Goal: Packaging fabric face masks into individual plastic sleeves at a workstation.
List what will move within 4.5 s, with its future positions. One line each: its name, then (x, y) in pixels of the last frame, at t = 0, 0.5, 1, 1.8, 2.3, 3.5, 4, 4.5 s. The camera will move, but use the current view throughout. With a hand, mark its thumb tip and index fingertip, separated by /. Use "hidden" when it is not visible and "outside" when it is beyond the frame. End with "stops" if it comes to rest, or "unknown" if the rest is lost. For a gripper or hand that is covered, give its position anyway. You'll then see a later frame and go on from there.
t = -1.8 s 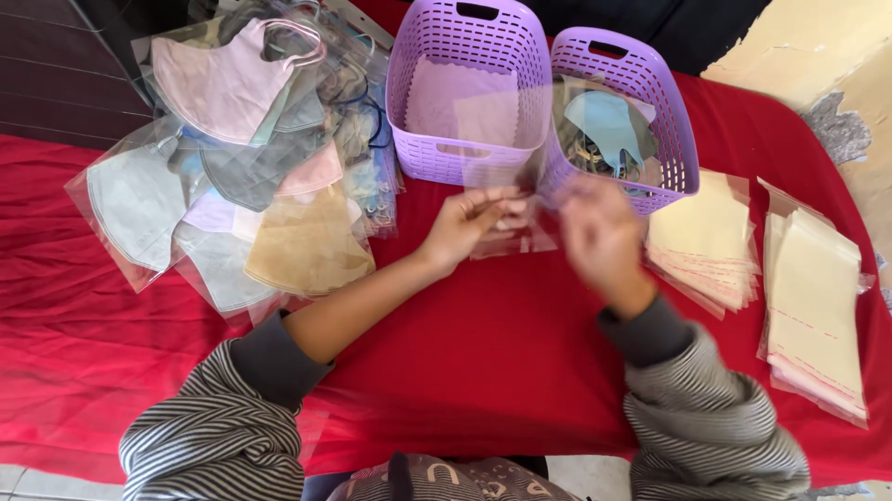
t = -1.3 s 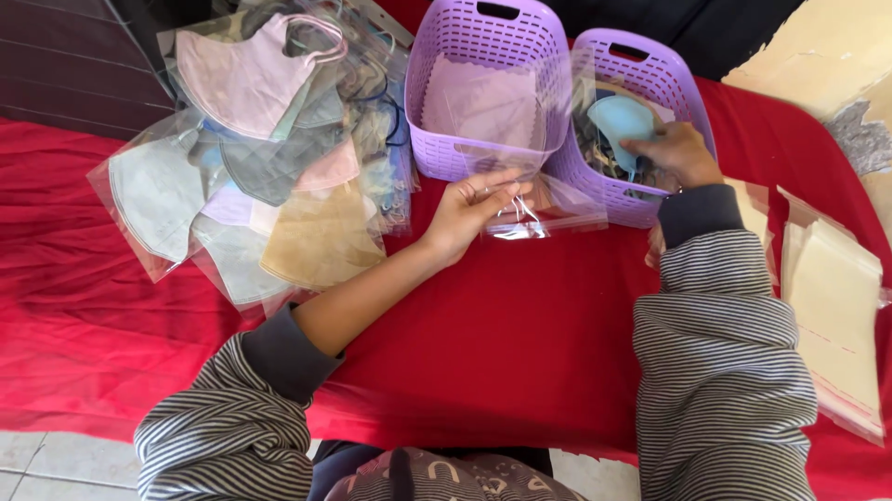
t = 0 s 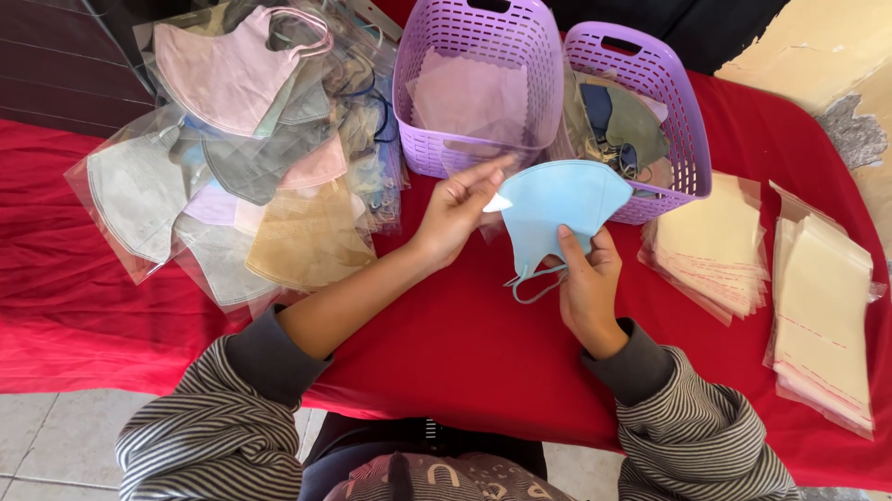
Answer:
light blue fabric mask: (560, 205) (548, 211) (556, 210) (570, 206) (569, 208) (549, 217) (542, 224) (307, 30)
clear plastic sleeve: (502, 160) (537, 170) (540, 179) (560, 191) (547, 199) (545, 216) (544, 229) (306, 34)
left hand: (499, 173)/(509, 158) (525, 216)/(525, 204) (532, 234)/(526, 237) (534, 246)/(536, 241) (479, 159)/(496, 156) (515, 217)/(516, 192) (520, 231)/(520, 213) (268, 25)/(254, 11)
right hand: (564, 225)/(571, 221) (550, 232)/(551, 230) (569, 216)/(574, 228) (557, 225)/(579, 221) (564, 237)/(589, 213) (566, 237)/(585, 229) (550, 239)/(575, 225) (746, 189)/(741, 193)

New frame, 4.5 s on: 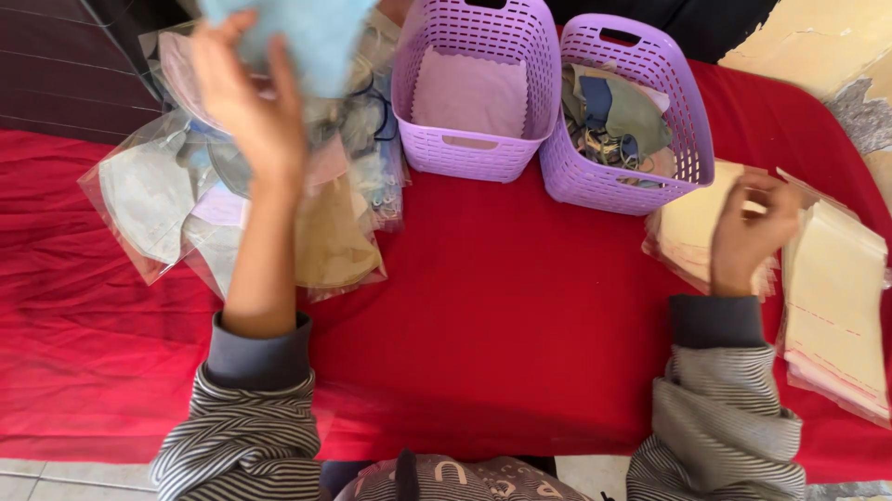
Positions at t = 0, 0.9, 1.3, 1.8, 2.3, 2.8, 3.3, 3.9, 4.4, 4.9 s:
light blue fabric mask: (300, 35) (235, 69) stops
clear plastic sleeve: (300, 39) (242, 71) stops
grey-green fabric mask: (636, 114) (636, 114) (636, 114) (636, 114) (636, 114) (636, 114) (636, 114) (634, 111) (732, 94) (619, 216)
clear plastic sleeve: hidden (729, 179) (793, 135) (498, 216) (515, 192) (522, 193) (525, 195) (525, 194) (514, 187) (492, 174)
left hand: (266, 33)/(251, 19) (200, 33)/(206, 37) (343, 87)/(356, 95) (539, 255)/(544, 215) (502, 193)/(512, 165) (503, 189)/(513, 166) (504, 191)/(516, 168) (505, 194)/(516, 171) (495, 183)/(506, 157) (482, 165)/(489, 140)
right hand: (751, 178)/(746, 182) (760, 202)/(759, 194) (776, 183)/(763, 192) (530, 257)/(539, 213) (648, 134)/(655, 109) (638, 139)/(641, 139) (636, 146)/(633, 121) (650, 130)/(655, 130) (748, 121)/(763, 136) (639, 203)/(655, 188)

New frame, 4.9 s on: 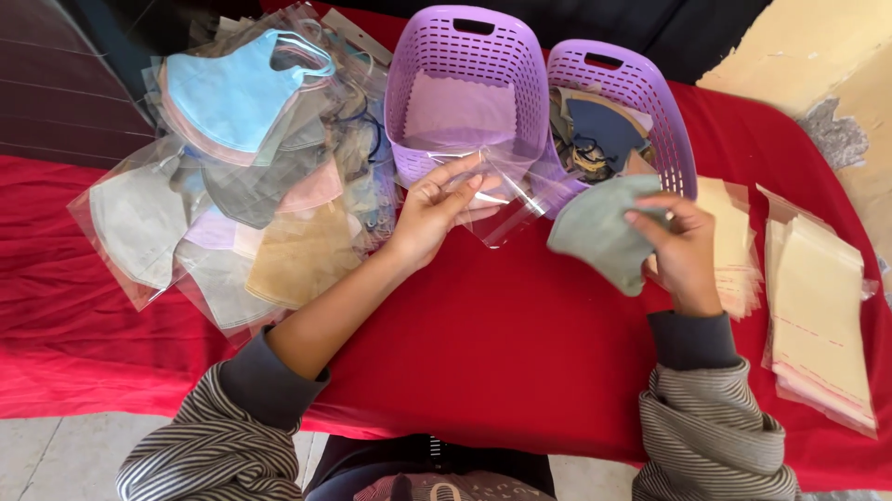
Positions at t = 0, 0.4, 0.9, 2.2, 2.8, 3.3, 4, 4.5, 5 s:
grey-green fabric mask: (608, 227) (584, 227) (568, 230) (546, 243) (547, 240) (547, 218) (549, 219) (545, 230) (519, 203)
clear plastic sleeve: (485, 188) (486, 181) (482, 200) (528, 235) (543, 219) (546, 212) (557, 220) (558, 233) (521, 204)
left hand: (475, 179)/(481, 155) (476, 178)/(481, 152) (492, 199)/(495, 173) (528, 267)/(534, 245) (518, 233)/(520, 197) (510, 234)/(510, 212) (519, 247)/(520, 229) (508, 229)/(508, 215) (484, 195)/(482, 182)
right hand: (626, 215)/(640, 200) (610, 224)/(626, 208) (593, 233)/(613, 216) (571, 238)/(588, 221) (551, 244)/(565, 239) (559, 244)/(569, 231) (561, 241)/(570, 229) (561, 244)/(573, 236) (555, 251)/(559, 238)

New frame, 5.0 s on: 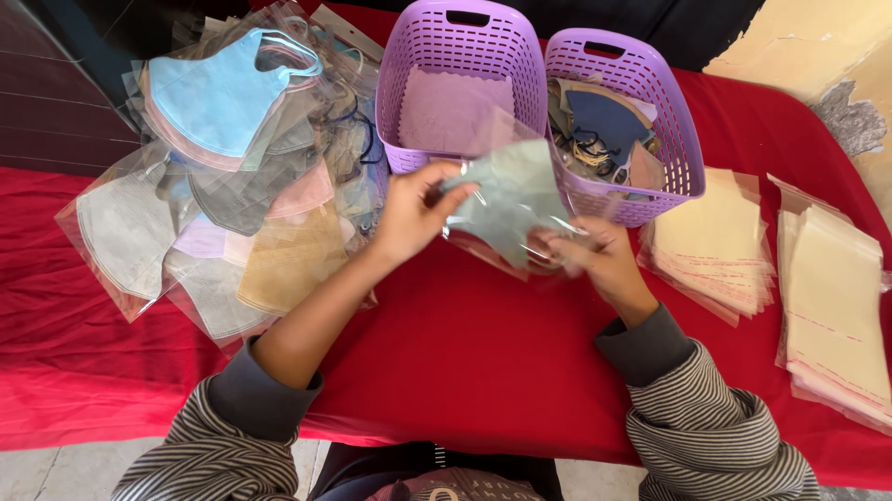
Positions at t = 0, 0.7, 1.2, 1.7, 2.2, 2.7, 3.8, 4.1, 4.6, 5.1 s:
grey-green fabric mask: (510, 198) (214, 99) (225, 122) (219, 135) (183, 135) stops
clear plastic sleeve: (513, 198) (225, 98) (228, 117) (220, 128) (196, 132) stops
dark blue fabric mask: (608, 120) (608, 120) (608, 120) (608, 120) (608, 120) (608, 120) (587, 114) (594, 115) (611, 99) (610, 110)
clear plastic sleeve: hidden hidden (690, 224) (746, 149) (607, 173) (494, 174) (488, 189) stops
left hand: (475, 190)/(472, 177) (185, 132)/(163, 103) (243, 125)/(208, 117) (234, 81)/(227, 102) (509, 237)/(504, 199) (503, 231)/(501, 183) (493, 212)/(489, 172) stops
right hand: (550, 245)/(554, 232) (760, 203)/(753, 193) (691, 216)/(704, 217) (752, 193)/(749, 199) (621, 198)/(614, 204) (553, 212)/(553, 196) (587, 145)/(603, 123) (606, 135)/(621, 114) (638, 112)/(641, 95) (631, 120)/(665, 103)

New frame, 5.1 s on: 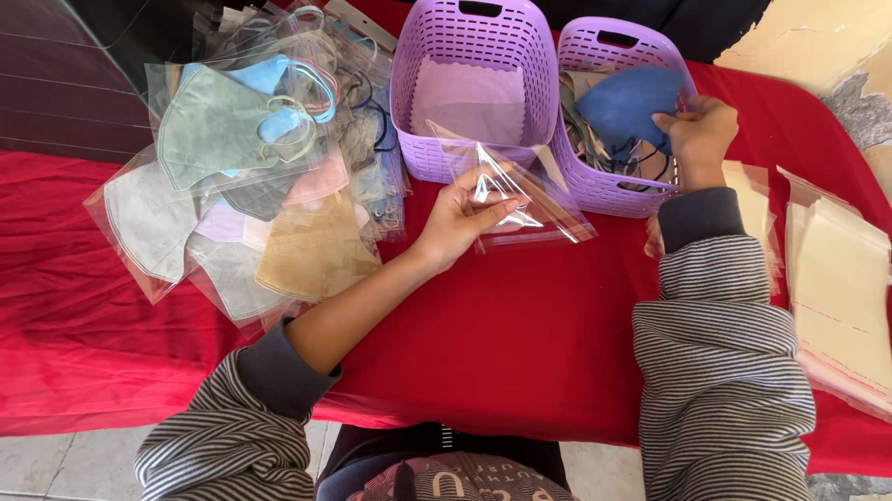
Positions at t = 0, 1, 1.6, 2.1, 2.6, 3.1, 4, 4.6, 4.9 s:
dark blue fabric mask: (630, 104) (614, 186) (570, 209) (543, 208) (548, 210) (565, 215) (571, 202) (555, 230) (549, 237)
clear plastic sleeve: (510, 184) (482, 151) (484, 158) (539, 197) (540, 180) (556, 204) (573, 201) (575, 229) (568, 236)
left hand: (514, 208)/(512, 168) (478, 165)/(463, 129) (486, 175)/(470, 127) (527, 227)/(523, 191) (523, 227)/(525, 217) (526, 226)/(527, 205) (535, 248)/(537, 230) (520, 225)/(517, 207) (528, 233)/(527, 213)
right hand: (651, 115)/(687, 98) (616, 215)/(628, 206) (581, 233)/(588, 215) (572, 235)/(568, 228) (582, 231)/(591, 247) (590, 221)/(605, 212) (577, 222)/(592, 223) (569, 236)/(584, 214) (561, 238)/(573, 223)

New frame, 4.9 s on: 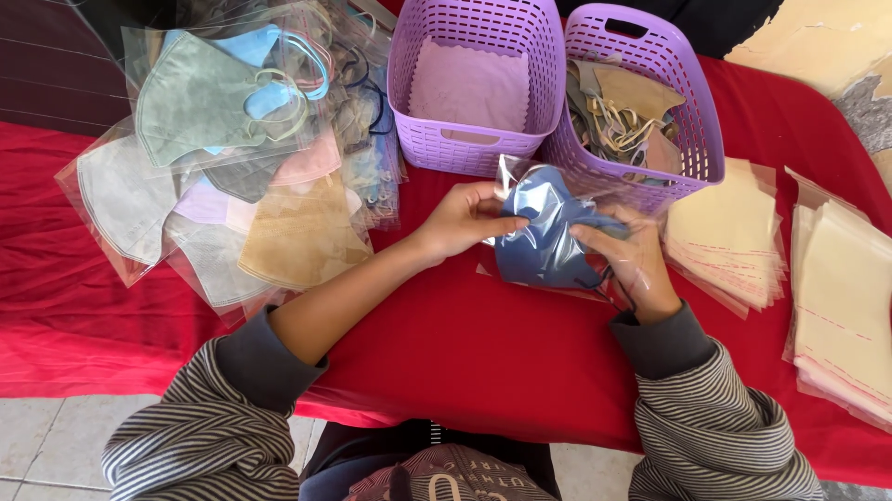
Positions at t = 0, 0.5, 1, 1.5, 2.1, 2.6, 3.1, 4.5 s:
dark blue fabric mask: (549, 230) (543, 231) (532, 208) (226, 46) (235, 82) (245, 53) (244, 26) (236, 29)
clear plastic sleeve: (569, 230) (564, 231) (543, 211) (234, 49) (244, 79) (249, 52) (251, 29) (240, 32)
clear plastic sleeve: hidden hidden hidden hidden (709, 225) (743, 157) (796, 140) (506, 171)
left hand: (528, 225)/(527, 204) (534, 228)/(539, 204) (515, 184)/(508, 173) (193, 45)/(156, 18) (291, 95)/(245, 74) (300, 66)/(257, 44) (299, 56)/(287, 59) (501, 197)/(509, 164)
right hand: (561, 231)/(574, 217) (553, 229)/(568, 208) (572, 225)/(576, 209) (737, 180)/(736, 177) (701, 214)/(714, 217) (759, 185)/(762, 185) (812, 174)/(790, 173) (613, 190)/(613, 181)

